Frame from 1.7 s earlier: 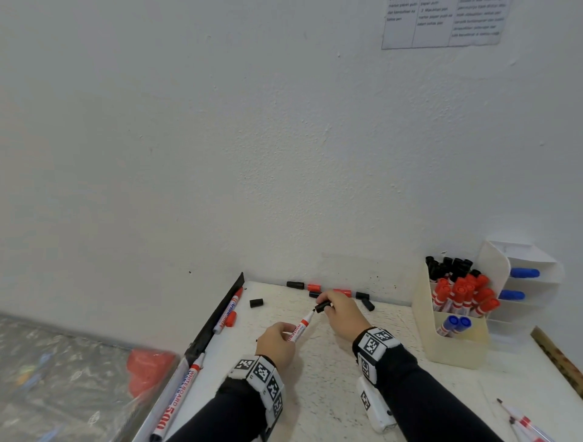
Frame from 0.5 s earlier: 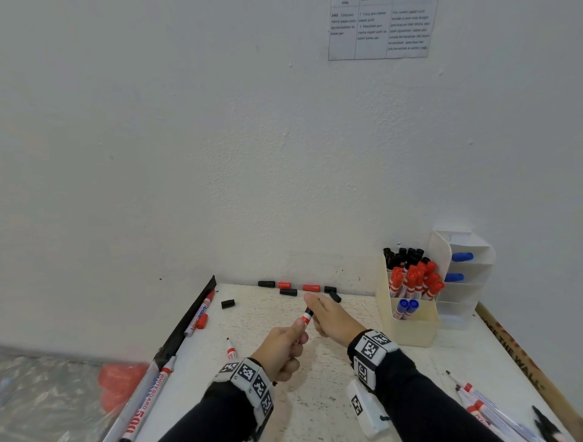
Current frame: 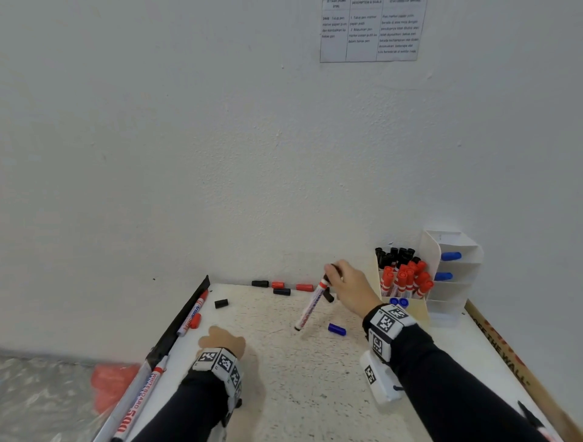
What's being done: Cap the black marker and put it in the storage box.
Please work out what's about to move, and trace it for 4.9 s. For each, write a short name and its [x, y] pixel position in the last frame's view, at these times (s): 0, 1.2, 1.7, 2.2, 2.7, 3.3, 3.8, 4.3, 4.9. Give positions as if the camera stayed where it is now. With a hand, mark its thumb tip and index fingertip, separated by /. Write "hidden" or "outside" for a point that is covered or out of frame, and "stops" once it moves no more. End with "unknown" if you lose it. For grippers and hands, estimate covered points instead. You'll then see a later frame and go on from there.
black whiteboard marker: [311, 305] [400, 249] [399, 236] [398, 245] [396, 236] [395, 246] [400, 244] [398, 245] [391, 255]
black marker cap: [330, 274] [410, 229] [409, 219] [407, 226] [413, 214] [402, 229] [406, 222] [414, 218] [399, 236]
black whiteboard marker: hidden [271, 348] [270, 344] [273, 341] [274, 339] [276, 338] stops
left hand: [236, 337]/[218, 333] [272, 330]/[267, 329] [271, 326]/[266, 327] [275, 325]/[270, 325] [276, 324]/[272, 324] [277, 324]/[272, 322] [276, 322]/[271, 321] [281, 323]/[276, 323] [278, 321]/[273, 319]
right hand: [324, 264]/[325, 276] [411, 228]/[406, 224] [415, 221]/[406, 214] [404, 225]/[403, 220] [411, 218]/[410, 207] [401, 231]/[402, 222] [409, 224]/[405, 215] [413, 221]/[414, 213] [395, 236]/[400, 230]

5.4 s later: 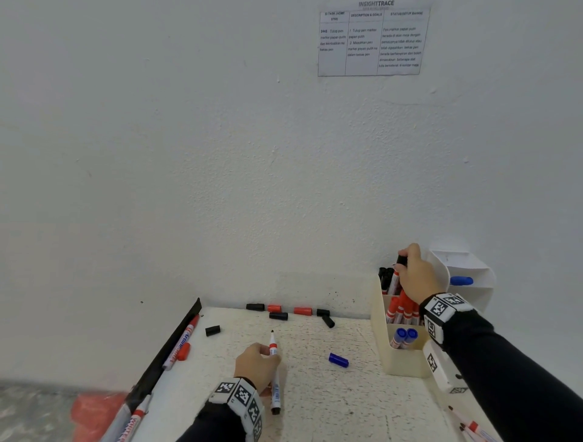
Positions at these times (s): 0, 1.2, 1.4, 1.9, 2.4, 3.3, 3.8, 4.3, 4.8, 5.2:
black marker cap: [402, 261] [391, 268] [387, 271] [384, 272] [383, 273] [387, 271] stops
black whiteboard marker: [275, 374] [275, 372] [276, 371] [271, 370] [270, 371] [245, 362] [249, 346] [271, 350] [285, 359] [292, 359]
black marker cap: [328, 321] [328, 321] [328, 321] [328, 321] [328, 321] [328, 321] [314, 324] [296, 328] [300, 344] [304, 346]
left hand: [276, 353]/[270, 350] [279, 352]/[273, 351] [278, 351]/[274, 350] [274, 349]/[269, 347] [274, 350]/[269, 349] [250, 345]/[248, 339] [247, 343]/[249, 337] [268, 353]/[271, 344] [283, 354]/[289, 354] [291, 352]/[297, 367]
right hand: [402, 261]/[403, 253] [387, 270]/[391, 266] [387, 268]/[389, 269] [386, 265]/[389, 271] [389, 266]/[389, 272] [327, 284]/[327, 290] [323, 313]/[321, 317] [296, 330]/[285, 324] [299, 339]/[295, 343] [298, 328]/[306, 348]

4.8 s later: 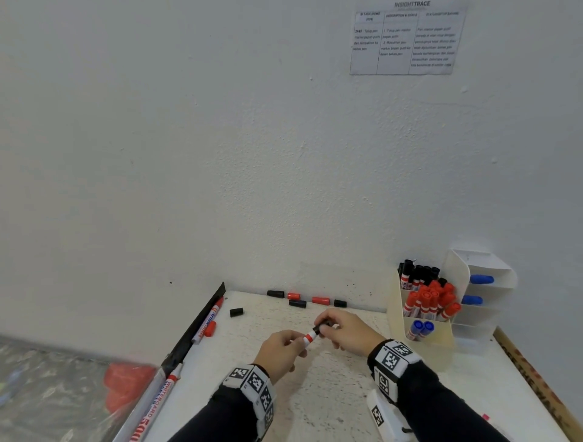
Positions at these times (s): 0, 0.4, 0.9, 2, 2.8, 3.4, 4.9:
black whiteboard marker: [305, 341] [313, 341] [298, 352] [417, 264] [415, 275] [412, 274] [442, 259]
black marker cap: [320, 328] [324, 330] [309, 337] [436, 241] [422, 253] [416, 254] [453, 232]
black 500 whiteboard marker: [157, 404] [157, 404] [157, 404] hidden [289, 363] [290, 360] [301, 363]
left hand: [304, 336]/[309, 337] [311, 334]/[317, 348] [299, 333]/[308, 358] [240, 356]/[232, 349] [299, 345]/[289, 334] [299, 342]/[290, 330] [310, 347]/[302, 336]
right hand: [319, 323]/[315, 327] [319, 314]/[326, 332] [306, 321]/[310, 340] [430, 239]/[431, 238] [415, 255]/[417, 246] [403, 261]/[407, 247] [448, 235]/[443, 227]

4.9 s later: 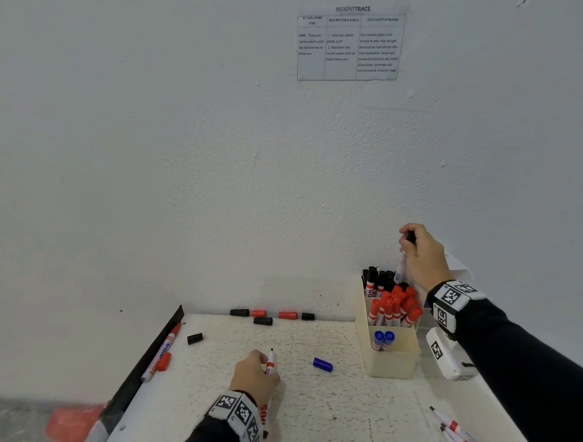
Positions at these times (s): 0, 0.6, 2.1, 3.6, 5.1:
black whiteboard marker: [403, 264] [401, 259] [378, 283] [402, 267] [377, 290]
black marker cap: [411, 237] [411, 233] [382, 263] [407, 243] [378, 281]
right hand: [407, 240]/[401, 232] [406, 234]/[402, 227] [380, 268]/[376, 259] [408, 247]/[402, 239] [379, 280]/[373, 276]

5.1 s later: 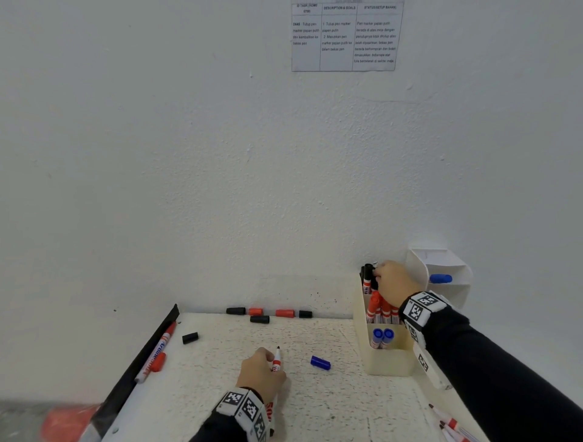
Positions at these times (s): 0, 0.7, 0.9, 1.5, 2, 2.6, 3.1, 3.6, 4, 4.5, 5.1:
black 500 whiteboard marker: [274, 390] [269, 384] [267, 385] [244, 355] [242, 350] [249, 360] [249, 363] [260, 366] [264, 369] [268, 375] [268, 372]
black marker cap: [305, 314] [305, 314] [305, 314] [305, 314] [306, 318] [319, 353] [308, 339] [296, 324] [293, 346] [285, 358] [274, 362]
left hand: [281, 368]/[272, 354] [274, 360]/[269, 351] [269, 358]/[266, 351] [241, 349]/[243, 341] [243, 353]/[242, 339] [250, 358]/[251, 351] [248, 366]/[250, 353] [258, 362]/[261, 359] [260, 367]/[266, 362] [261, 371]/[271, 370] [272, 361]/[272, 391]
right hand: [377, 276]/[371, 272] [374, 275]/[367, 269] [373, 275]/[366, 271] [308, 266]/[307, 269] [309, 322]/[304, 313] [304, 344]/[312, 337] [309, 345]/[317, 341] [289, 334]/[288, 321] [288, 350]/[286, 342] [285, 352]/[280, 354] [270, 338]/[278, 363]

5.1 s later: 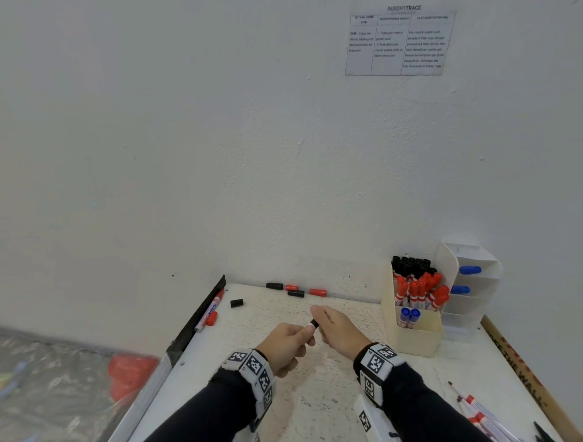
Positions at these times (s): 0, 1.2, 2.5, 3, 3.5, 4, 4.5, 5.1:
black 500 whiteboard marker: [308, 331] [415, 265] [406, 271] [406, 273] hidden hidden hidden hidden
black marker cap: [314, 323] [427, 244] [410, 253] [411, 257] [405, 262] hidden hidden hidden
red whiteboard marker: [210, 311] [216, 307] [233, 304] [239, 302] [242, 301] [247, 302] [261, 309] [278, 315]
left hand: [312, 322]/[312, 344] [222, 316]/[218, 300] [240, 317]/[233, 314] [246, 316]/[237, 310] [249, 316]/[240, 309] [242, 305]/[244, 317] [253, 307]/[255, 307] [271, 315]/[271, 312]
right hand: [311, 304]/[316, 325] [424, 244]/[420, 242] [408, 253]/[410, 250] [410, 257]/[409, 254] [411, 267]/[403, 261] [344, 252]/[339, 250] [319, 299]/[316, 291] [319, 287]/[318, 285]

